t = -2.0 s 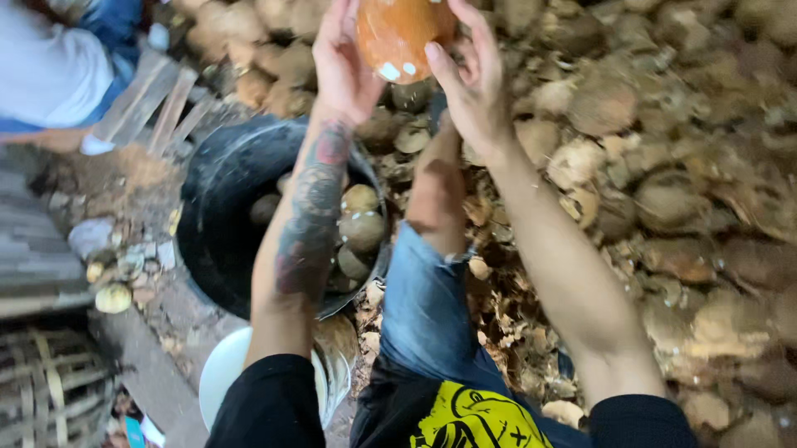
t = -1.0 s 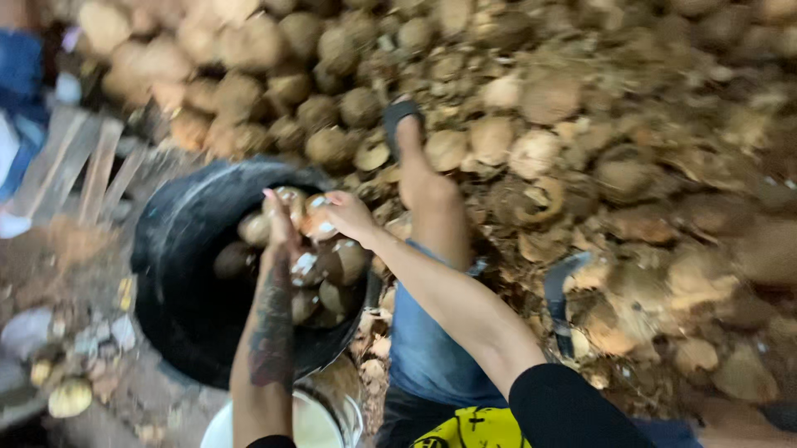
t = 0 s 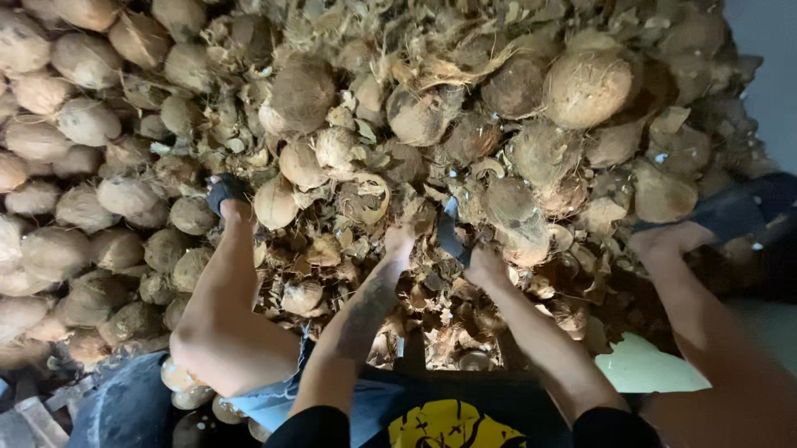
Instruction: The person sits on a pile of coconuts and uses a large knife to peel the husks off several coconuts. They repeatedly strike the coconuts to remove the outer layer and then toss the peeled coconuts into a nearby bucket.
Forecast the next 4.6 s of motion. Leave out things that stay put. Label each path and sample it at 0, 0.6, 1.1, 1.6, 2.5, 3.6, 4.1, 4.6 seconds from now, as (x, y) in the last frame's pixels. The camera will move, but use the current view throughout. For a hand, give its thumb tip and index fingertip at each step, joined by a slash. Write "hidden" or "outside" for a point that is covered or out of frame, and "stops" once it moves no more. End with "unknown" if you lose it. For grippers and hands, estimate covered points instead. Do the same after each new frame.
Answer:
round tan coconut: (415, 215) (420, 205) (420, 254) (417, 251) (394, 253) (394, 260) (394, 251) (386, 256)
large curved knife: (451, 239) (463, 246) (453, 254) (448, 251) (433, 299) (427, 305) (427, 292) (447, 309)
left hand: (426, 220)/(423, 233) (429, 194)/(412, 214) (412, 240)/(412, 229) (405, 232)/(407, 221) (372, 240)/(401, 235) (376, 239)/(398, 237) (375, 241)/(397, 232) (364, 241)/(394, 232)
right hand: (464, 276)/(471, 258) (481, 287)/(488, 261) (436, 256)/(446, 257) (421, 262)/(436, 253) (441, 348)/(440, 337) (436, 357)/(443, 357) (442, 349)/(441, 331) (449, 348)/(448, 350)

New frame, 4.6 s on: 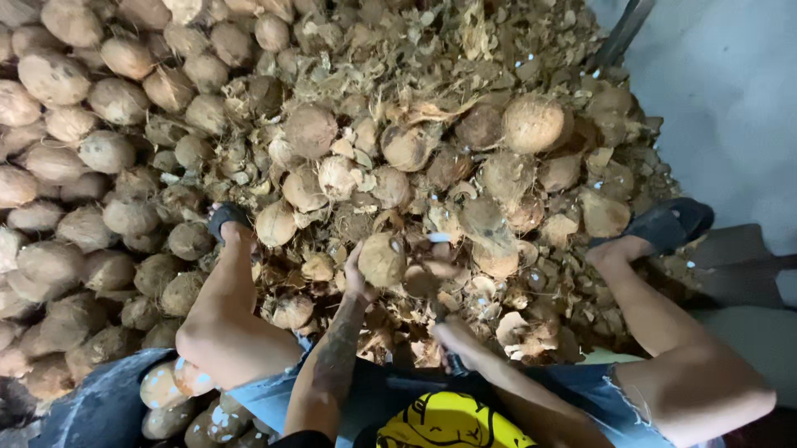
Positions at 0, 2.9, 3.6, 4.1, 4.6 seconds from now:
large curved knife: (437, 309) (435, 296) (446, 296) (455, 321) (436, 300)
left hand: (363, 244)/(388, 239) (384, 246)/(391, 247) (355, 236)/(383, 232) (369, 238)/(388, 240) (368, 238)/(387, 244)
right hand: (440, 344)/(439, 346) (440, 338)/(451, 359) (450, 327)/(449, 341) (443, 338)/(449, 338) (442, 339)/(448, 344)

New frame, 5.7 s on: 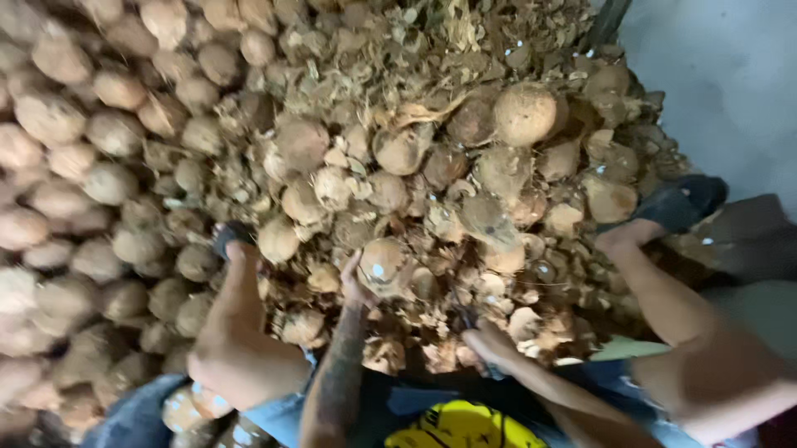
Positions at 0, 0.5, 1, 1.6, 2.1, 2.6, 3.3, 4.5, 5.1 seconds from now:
large curved knife: (463, 314) (437, 306) (437, 288) (445, 312) (423, 301) (420, 294) (459, 295) (445, 313) (454, 327)
left hand: (357, 254)/(378, 249) (367, 251)/(379, 245) (372, 249)/(387, 250) (370, 251)/(392, 256) (338, 251)/(373, 233) (375, 246)/(395, 249) (372, 250)/(398, 258) (367, 250)/(384, 249) (361, 253)/(379, 253)
right hand: (456, 346)/(463, 349) (437, 331)/(439, 314) (436, 328)/(438, 328) (450, 341)/(451, 340) (441, 355)/(442, 345) (450, 340)/(451, 333) (467, 348)/(474, 347) (446, 345)/(452, 350) (440, 339)/(451, 355)

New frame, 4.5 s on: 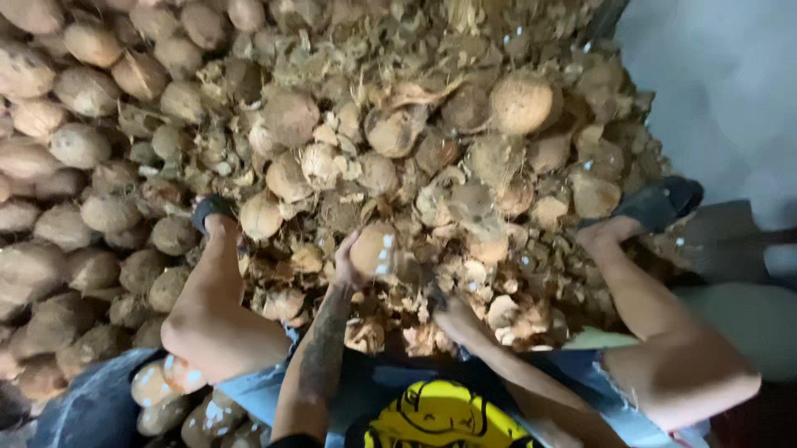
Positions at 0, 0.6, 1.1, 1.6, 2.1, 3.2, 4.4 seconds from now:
large curved knife: (435, 294) (443, 308) (447, 301) (417, 284) hidden (412, 280) (422, 288)
left hand: (359, 228)/(376, 229) (353, 231)/(371, 233) (356, 227)/(376, 231) (369, 236)/(391, 247) (362, 232)/(383, 235) (364, 231)/(383, 234) (360, 240)/(376, 229)
right hand: (434, 325)/(440, 330) (429, 319)/(439, 335) (449, 325)/(451, 327) (441, 328)/(445, 317) (432, 322)/(433, 325) (423, 319)/(427, 304) (435, 329)/(438, 332)

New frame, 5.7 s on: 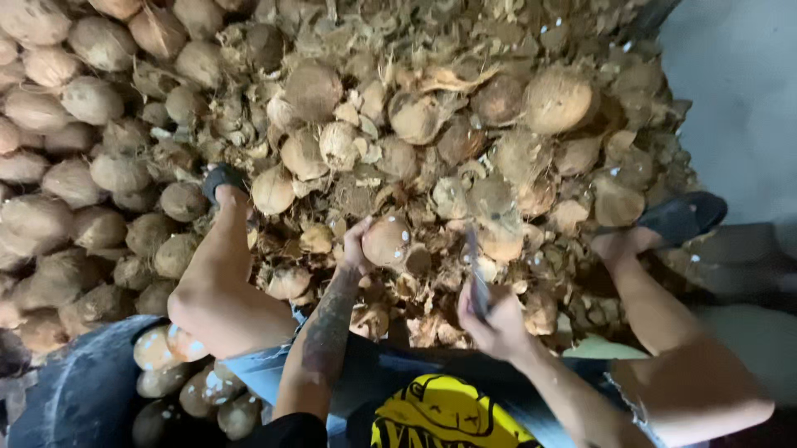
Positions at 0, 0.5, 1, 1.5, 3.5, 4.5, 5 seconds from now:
large curved knife: (477, 276) (462, 270) (446, 269) (425, 280) (456, 298) (427, 315) (408, 298)
left hand: (375, 219)/(389, 220) (365, 224)/(380, 223) (364, 223)/(390, 220) (357, 222)/(381, 223) (348, 230)/(370, 219) (371, 215)/(390, 220) (372, 213)/(389, 221)
right hand: (459, 315)/(465, 330) (449, 307)/(455, 327) (446, 321)/(448, 325) (441, 322)/(441, 319) (446, 319)/(445, 320) (434, 339)/(441, 316) (425, 318)/(435, 312)

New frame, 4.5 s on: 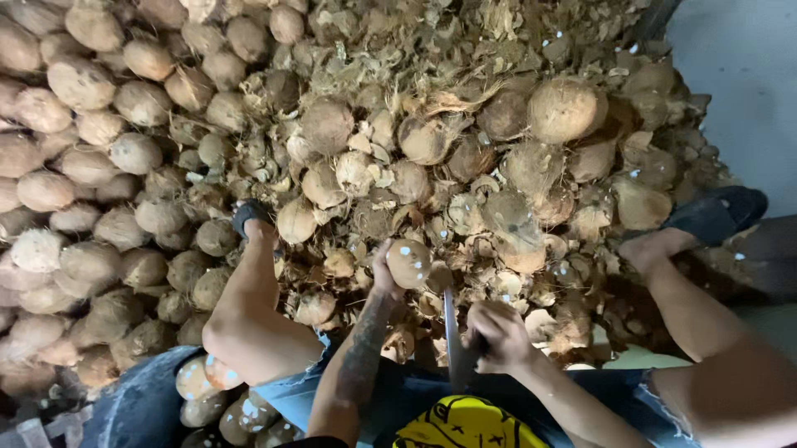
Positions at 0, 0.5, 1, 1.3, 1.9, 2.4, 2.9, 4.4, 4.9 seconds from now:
round tan coconut: (408, 263) (407, 263) (394, 266) (393, 266) (280, 245) (181, 426) (228, 415) (210, 428) (210, 428)
large curved knife: (453, 336) (435, 320) (448, 245) (452, 248) (443, 250) (443, 250) (443, 250) (443, 250) (450, 259)
left hand: (388, 240)/(408, 244) (389, 238)/(407, 244) (371, 251)/(394, 247) (371, 248)/(389, 246) (227, 248)/(269, 224) (140, 437)/(178, 408) (198, 421)/(227, 418) (379, 194)/(370, 197) (372, 203)/(371, 214)
right hand: (462, 360)/(467, 336) (452, 339)/(462, 332) (454, 292)/(470, 285) (457, 299)/(476, 276) (290, 256)/(294, 211) outside/(163, 409) (245, 418)/(240, 402) (462, 204)/(460, 190) (472, 299)/(483, 275)

